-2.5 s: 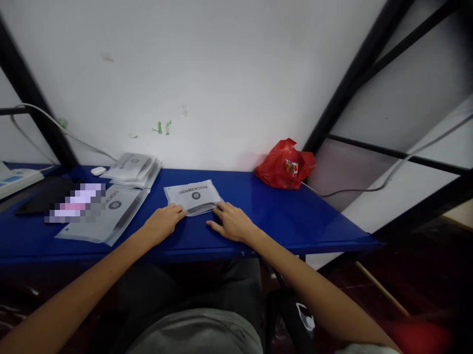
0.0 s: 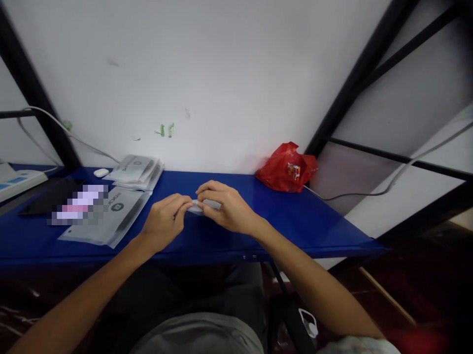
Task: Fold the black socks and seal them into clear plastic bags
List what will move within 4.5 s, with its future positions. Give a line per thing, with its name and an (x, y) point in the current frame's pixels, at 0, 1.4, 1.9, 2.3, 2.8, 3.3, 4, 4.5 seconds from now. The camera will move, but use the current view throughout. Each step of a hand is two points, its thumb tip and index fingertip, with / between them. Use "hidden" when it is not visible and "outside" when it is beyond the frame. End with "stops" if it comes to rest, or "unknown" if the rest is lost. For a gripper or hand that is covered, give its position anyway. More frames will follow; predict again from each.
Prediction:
frosted plastic bag with black socks: (198, 206) (199, 203) (201, 202) (201, 202) (200, 200) (182, 181) (180, 174) (178, 175)
left hand: (188, 201)/(193, 206) (171, 202)/(177, 205) (171, 206)/(171, 194) (167, 210)/(169, 200) (220, 206)/(211, 191) (196, 187)/(192, 177) (192, 182)/(189, 174) (194, 207)/(191, 200)
right hand: (200, 205)/(197, 206) (222, 205)/(219, 207) (232, 208)/(231, 199) (234, 212)/(232, 204) (235, 211)/(232, 205) (235, 212)/(232, 205) (231, 206)/(230, 198) (222, 206)/(223, 198)

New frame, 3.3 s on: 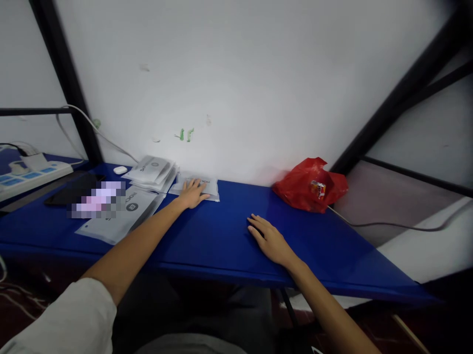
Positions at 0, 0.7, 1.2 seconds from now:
left hand: (210, 194)/(206, 184) (206, 189)/(203, 180) (206, 216)/(203, 207)
right hand: (249, 227)/(246, 219) (245, 221)/(245, 211) (235, 218)/(237, 210)

